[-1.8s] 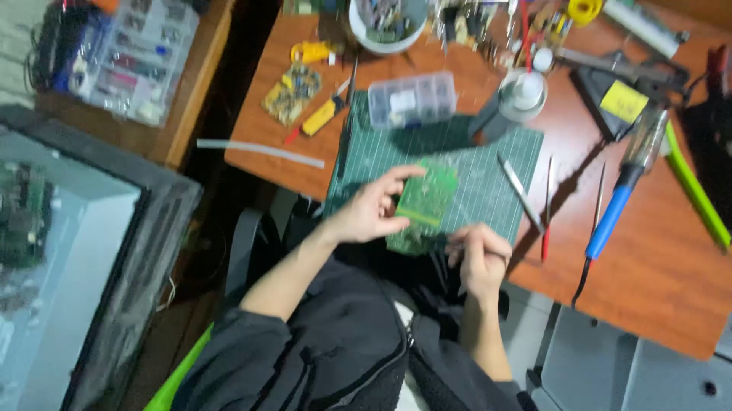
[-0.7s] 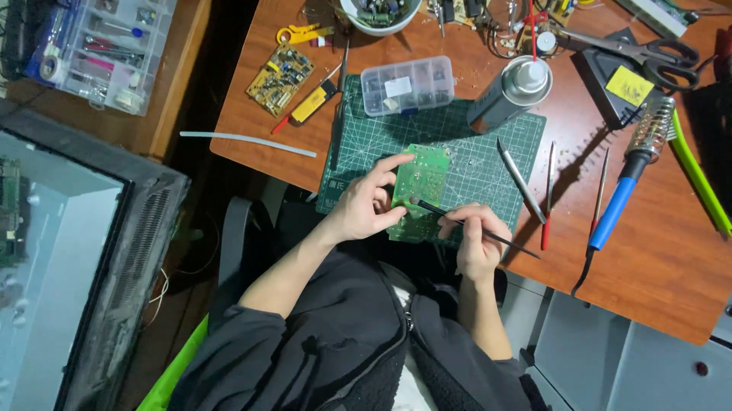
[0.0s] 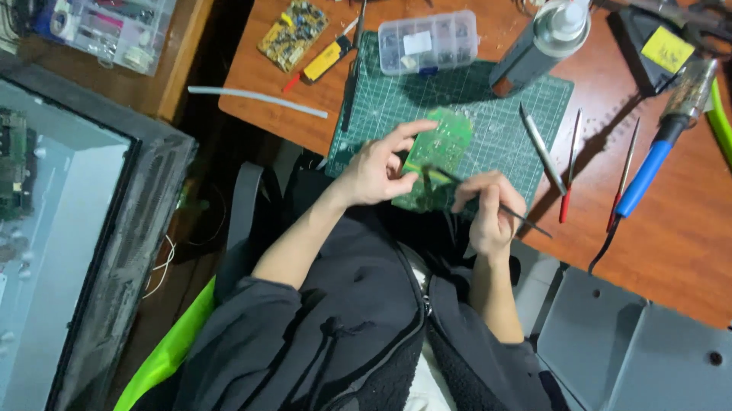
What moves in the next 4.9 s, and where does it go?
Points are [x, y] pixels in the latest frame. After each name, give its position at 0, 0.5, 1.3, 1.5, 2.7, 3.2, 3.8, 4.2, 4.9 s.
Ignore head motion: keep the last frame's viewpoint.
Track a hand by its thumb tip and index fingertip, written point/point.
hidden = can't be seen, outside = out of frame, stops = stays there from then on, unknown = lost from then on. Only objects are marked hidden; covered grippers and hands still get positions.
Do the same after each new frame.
green circuit board: [435, 160] [434, 158] [426, 145] [426, 152] [430, 157] stops
thin black brush: [487, 200] [484, 204] [475, 204] [471, 195] [487, 205] [487, 204] [483, 206] [484, 201] [479, 205]
left hand: [411, 176]/[434, 121] [410, 171]/[422, 123] [404, 149]/[410, 115] [404, 149]/[414, 120] [410, 152]/[426, 142] [411, 153]/[427, 144] [413, 154]/[430, 146] [414, 154]/[431, 146] [419, 161]/[430, 147]
right hand: [494, 183]/[459, 193] [484, 177]/[449, 201] [479, 177]/[440, 194] [474, 174]/[438, 188] [481, 179]/[442, 211] [485, 174]/[444, 199] [456, 175]/[441, 201] [460, 169]/[442, 195] [447, 173]/[442, 199]

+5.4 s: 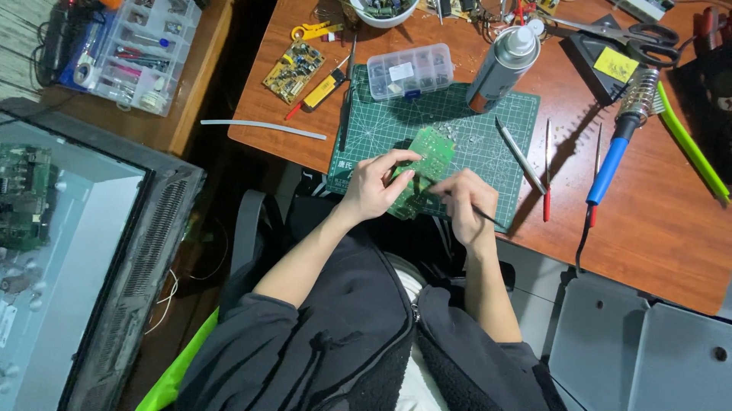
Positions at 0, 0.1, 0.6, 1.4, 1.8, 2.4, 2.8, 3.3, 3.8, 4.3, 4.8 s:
thin black brush: [465, 204] [464, 206] [461, 204] [465, 204] [473, 210] [469, 208] [466, 209] [472, 214] [468, 209] [473, 218] [473, 215]
right hand: [457, 177]/[431, 194] [447, 178]/[428, 189] [462, 183]/[427, 174] [471, 176]/[438, 199] [456, 175]/[443, 212] [442, 181]/[439, 208] [447, 180]/[440, 206] [445, 186]/[444, 217] [447, 179]/[438, 204] [477, 205]/[431, 212] [483, 194]/[436, 212]

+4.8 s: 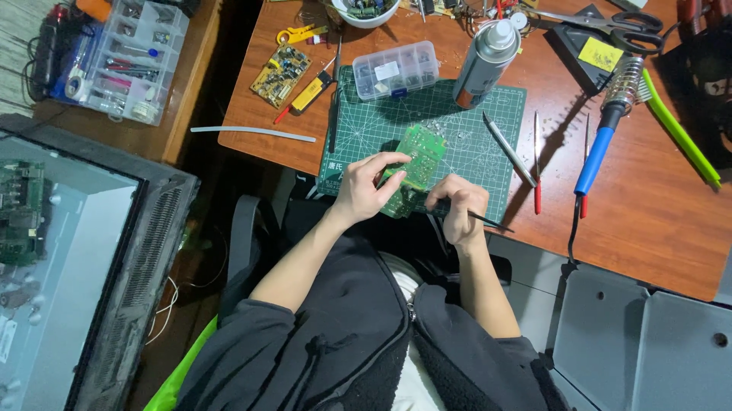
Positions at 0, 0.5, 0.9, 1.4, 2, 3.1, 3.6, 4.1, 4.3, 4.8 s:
right hand: [471, 189]/[428, 210] [450, 180]/[428, 210] [452, 175]/[430, 208] [457, 172]/[429, 205] [474, 179]/[432, 200] [451, 174]/[424, 193] [429, 173]/[422, 192] [432, 177]/[421, 196] [426, 178]/[417, 188] [427, 176]/[427, 185]

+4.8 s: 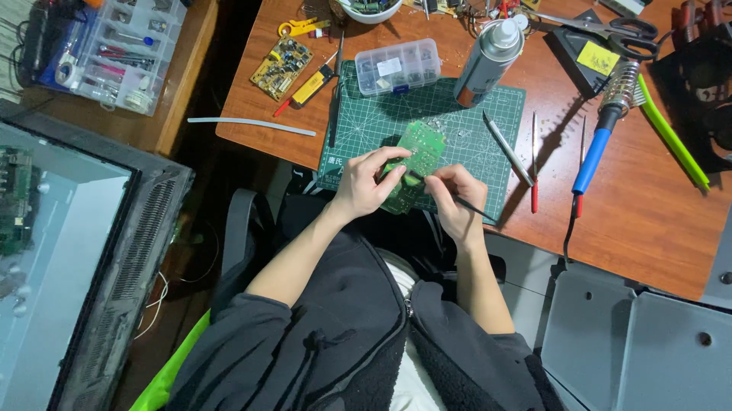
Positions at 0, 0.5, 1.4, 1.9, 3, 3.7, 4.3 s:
thin black brush: [455, 199] [459, 200] [462, 200] [458, 203] [461, 205] [457, 205] [470, 206]
left hand: [402, 167]/[411, 156] [404, 166]/[411, 154] [388, 161]/[404, 160] stops
right hand: [427, 173]/[427, 181] [454, 170]/[429, 196] [460, 166]/[429, 192] [442, 172]/[431, 200] [468, 183]/[425, 195] [446, 180]/[423, 195] [449, 170]/[434, 204]

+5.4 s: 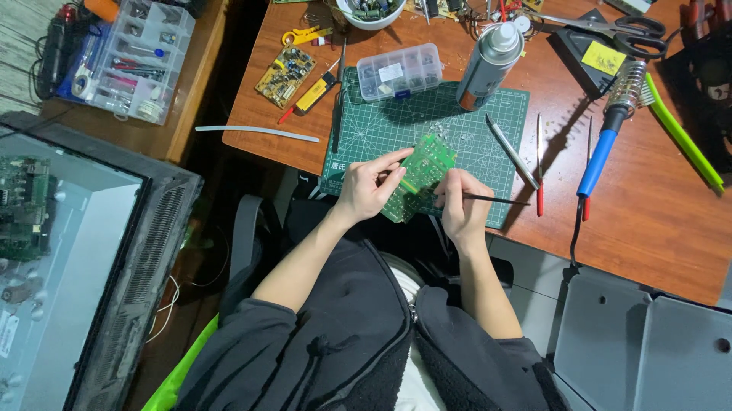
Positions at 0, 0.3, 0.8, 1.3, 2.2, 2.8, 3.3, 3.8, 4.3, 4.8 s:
thin black brush: [472, 196] [466, 200] [469, 205] [461, 211] stops
right hand: [453, 168]/[435, 195] [452, 167]/[433, 193] [451, 170]/[432, 194] [432, 175]/[426, 187] stops

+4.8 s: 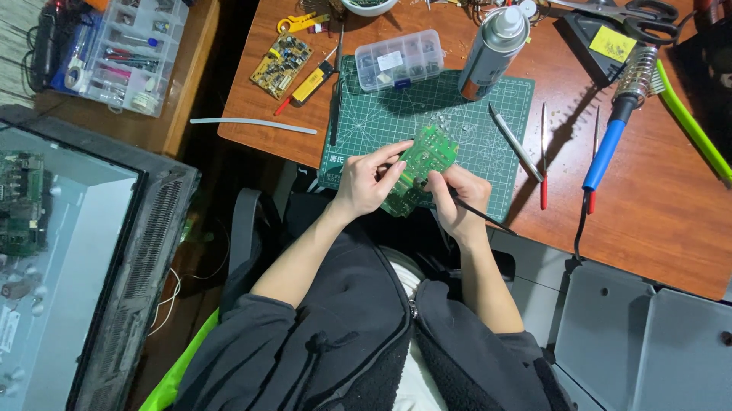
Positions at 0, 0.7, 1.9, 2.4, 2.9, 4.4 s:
right hand: [432, 169]/[429, 193] [432, 169]/[428, 192] [432, 170]/[428, 191] [427, 171]/[432, 197] [427, 176]/[423, 198] [414, 182]/[423, 195]

